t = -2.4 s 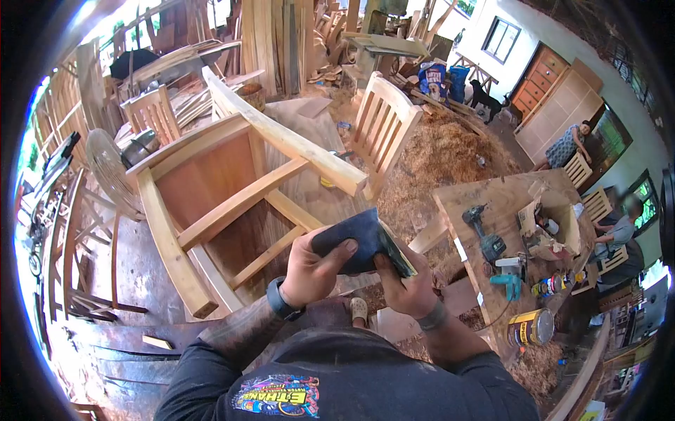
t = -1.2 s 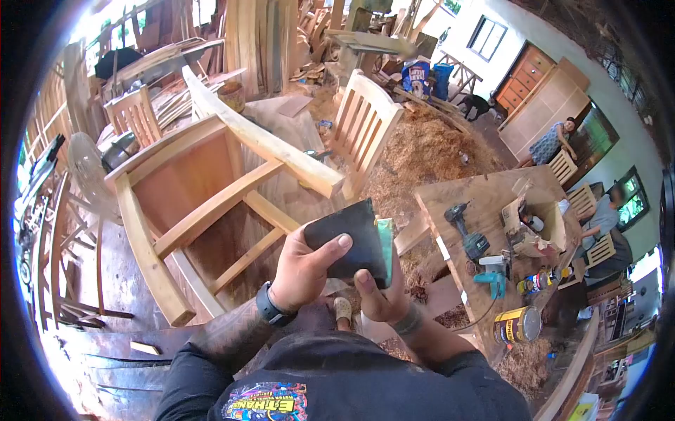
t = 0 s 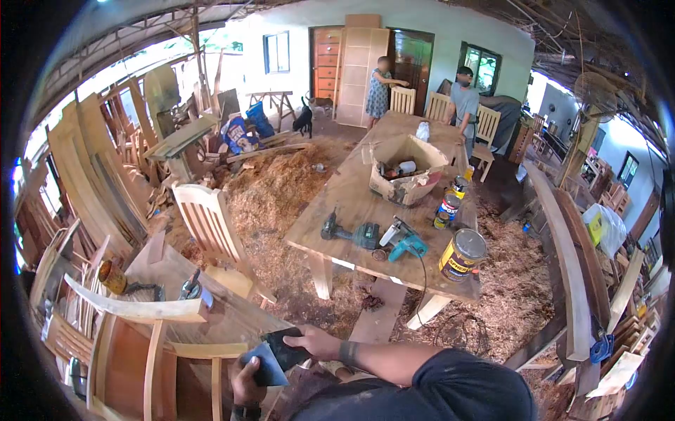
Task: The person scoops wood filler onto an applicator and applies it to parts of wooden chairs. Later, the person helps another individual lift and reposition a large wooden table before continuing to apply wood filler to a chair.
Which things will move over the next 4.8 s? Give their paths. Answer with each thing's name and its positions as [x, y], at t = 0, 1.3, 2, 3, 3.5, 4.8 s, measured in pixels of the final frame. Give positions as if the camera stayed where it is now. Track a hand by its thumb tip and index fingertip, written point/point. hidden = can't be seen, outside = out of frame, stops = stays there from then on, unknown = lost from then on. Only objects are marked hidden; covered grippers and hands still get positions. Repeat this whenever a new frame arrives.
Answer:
large dark rectangular scraper plate: [265, 365] [161, 322] [137, 321] [137, 334] [133, 323] [133, 316]
putty knife with black and orange handle: [192, 282] [192, 282] [192, 282] [194, 303] [194, 299] [239, 287]
round metal filler can lid: [192, 292] [192, 292] [192, 292] hidden hidden [229, 291]
left hand: [253, 359]/[256, 352] [157, 335]/[156, 333] [131, 319]/[133, 324] [144, 334]/[127, 339] [146, 326]/[122, 326] [129, 317]/[131, 321]
right hand: [284, 340]/[277, 338] [285, 343]/[285, 346] [213, 303]/[203, 293] [211, 304]/[196, 291] [210, 301]/[200, 288] [229, 279]/[229, 289]

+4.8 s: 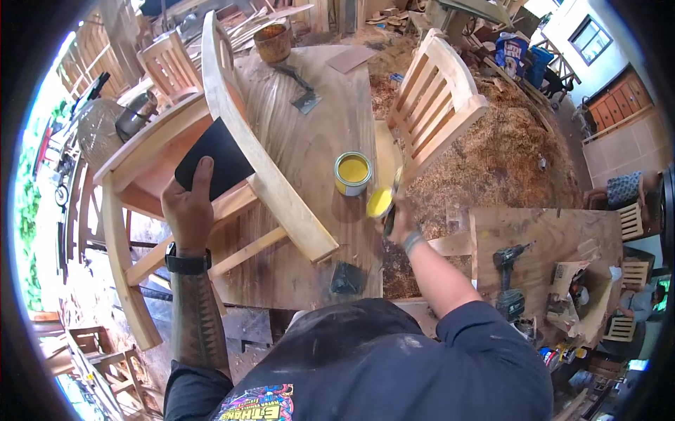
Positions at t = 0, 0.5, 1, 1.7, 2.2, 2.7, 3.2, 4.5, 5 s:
large dark rectangular scraper plate: [215, 160] [212, 161] [211, 163] [212, 161] [212, 162] [208, 171] [303, 266] [289, 264] [283, 248]
putty knife with black and orange handle: [391, 208] [385, 181] [355, 175] [356, 189] [370, 190] [387, 129] [349, 250] [358, 244] [395, 225]
round metal filler can lid: [379, 202] [355, 242] stops
left hand: [205, 161]/[208, 160] [206, 161]/[208, 159] [206, 163]/[210, 159] [205, 162]/[209, 157] [206, 162]/[209, 158] [186, 177]/[207, 164] [277, 276]/[315, 225] [265, 274]/[294, 232] [256, 259]/[282, 217]
right hand: [393, 192]/[380, 197] [385, 191]/[385, 175] [365, 186]/[364, 179] [354, 193]/[356, 184] [371, 186]/[366, 188] [413, 158]/[396, 128] [383, 238]/[355, 225] [368, 260]/[343, 225] [417, 241]/[394, 180]

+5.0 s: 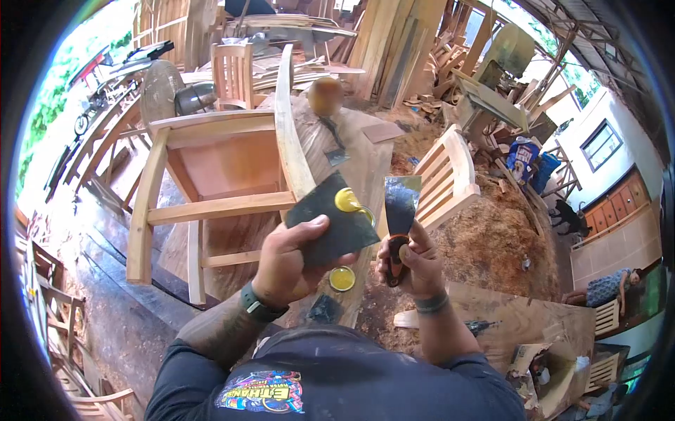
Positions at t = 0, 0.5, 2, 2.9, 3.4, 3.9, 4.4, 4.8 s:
large dark rectangular scraper plate: [331, 220] [305, 205] [240, 157] [238, 157] [241, 158] [239, 155] stops
putty knife with black and orange handle: [399, 226] [375, 246] [342, 276] hidden hidden [355, 252] stops
round metal filler can lid: [342, 279] [342, 279] [342, 279] [342, 279] [340, 275] [374, 216] [354, 219] [354, 218]
left hand: [316, 216]/[334, 204] [280, 205]/[300, 194] [239, 160]/[242, 157] [240, 159]/[245, 156] [243, 161]/[247, 156] [238, 159]/[242, 149] stops
right hand: [407, 248]/[401, 210] [393, 264]/[382, 239] [339, 283]/[356, 264] [355, 276]/[363, 264] [337, 285]/[350, 264] [367, 227]/[375, 213] [346, 231]/[360, 206] [341, 237]/[355, 203]

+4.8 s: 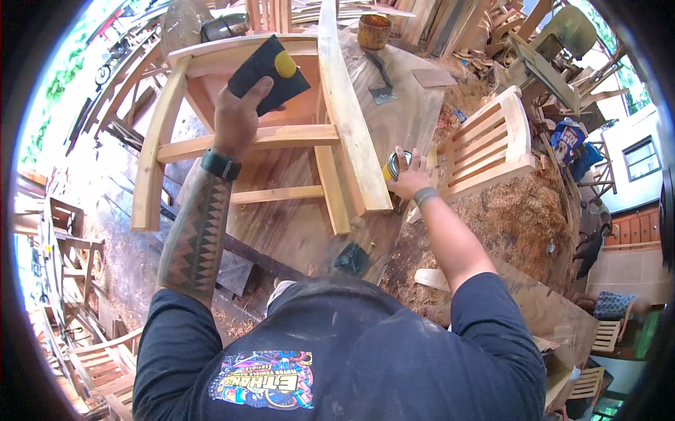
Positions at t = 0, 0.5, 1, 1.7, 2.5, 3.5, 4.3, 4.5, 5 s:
large dark rectangular scraper plate: [269, 76] [268, 77] [263, 82] [205, 236] [170, 228] [150, 231] [163, 245] stops
small dark scraper applicator: [352, 260] [352, 260] [349, 258] [264, 232] [202, 241] [212, 171] [216, 169] [217, 189] [220, 143]
left hand: [267, 80]/[275, 73] [268, 81]/[276, 76] [264, 95]/[269, 83] [193, 233]/[207, 228] [164, 226]/[173, 221] [145, 228]/[152, 226] [158, 243]/[164, 241] stops
right hand: [382, 183]/[402, 147] [372, 235]/[381, 224] [354, 269]/[372, 252] [258, 220]/[254, 215] [193, 248]/[192, 236] [207, 177]/[205, 172] [211, 170]/[212, 168] [210, 188]/[208, 185] [216, 146]/[216, 143]

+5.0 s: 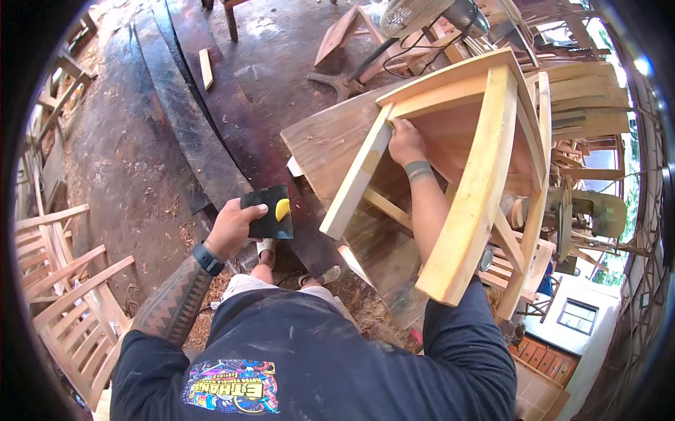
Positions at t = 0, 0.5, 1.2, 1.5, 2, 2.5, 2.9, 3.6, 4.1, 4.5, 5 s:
large dark rectangular scraper plate: [268, 213] [278, 213] [269, 233] [271, 234] [273, 229] [265, 235] [265, 232] [297, 218] [322, 202] [300, 191] [302, 181]
small dark scraper applicator: [390, 122] [376, 151] [374, 176] [405, 151] [379, 176] [383, 127] [390, 137] [335, 238] [363, 224] [364, 203] [353, 202]
left hand: [264, 206]/[270, 206] [275, 206]/[280, 205] [266, 229]/[270, 227] [268, 229]/[272, 226] [270, 222]/[274, 221] [263, 228]/[266, 228] [260, 224]/[263, 225] [294, 212]/[301, 208] [321, 200]/[327, 193] [277, 183]/[298, 179] [255, 172]/[296, 155]
right hand: [397, 130]/[392, 122] [381, 160]/[373, 148] [387, 190]/[371, 180] [406, 155]/[405, 145] [387, 175]/[384, 163] [390, 132]/[385, 129] [395, 141]/[388, 133] [345, 250]/[339, 238] [369, 240]/[356, 230] [371, 224]/[356, 214] [360, 211]/[356, 199]

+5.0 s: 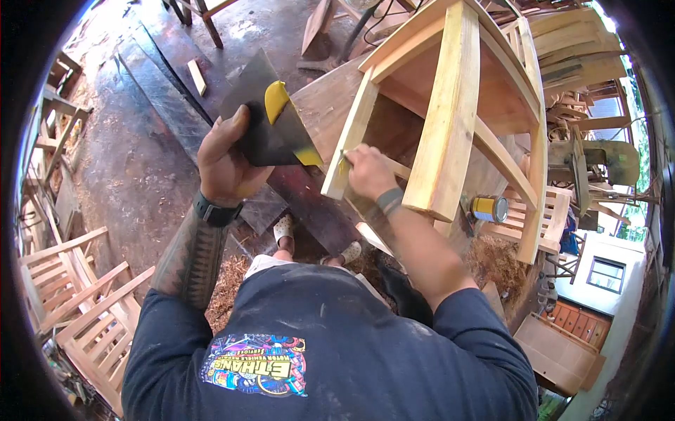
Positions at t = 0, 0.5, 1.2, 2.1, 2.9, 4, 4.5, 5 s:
large dark rectangular scraper plate: [269, 116] [273, 117] [273, 140] [287, 144] [495, 241] [588, 230] [591, 220] [546, 186]
small dark scraper applicator: [347, 159] [332, 204] [355, 191] hidden [530, 261] [588, 249] [596, 235] [588, 129]
left hand: [228, 114]/[260, 95] [236, 109]/[264, 100] [251, 129]/[272, 123] [266, 134]/[286, 128] [493, 231]/[496, 230] [594, 230]/[589, 219] [598, 218]/[592, 210] [557, 192]/[542, 166]
right hand: [355, 166]/[350, 156] [340, 216]/[335, 200] [356, 203]/[353, 191] [335, 200]/[333, 199] [524, 283]/[539, 260] [576, 266]/[582, 260] [587, 249]/[594, 242] [589, 138]/[587, 127]

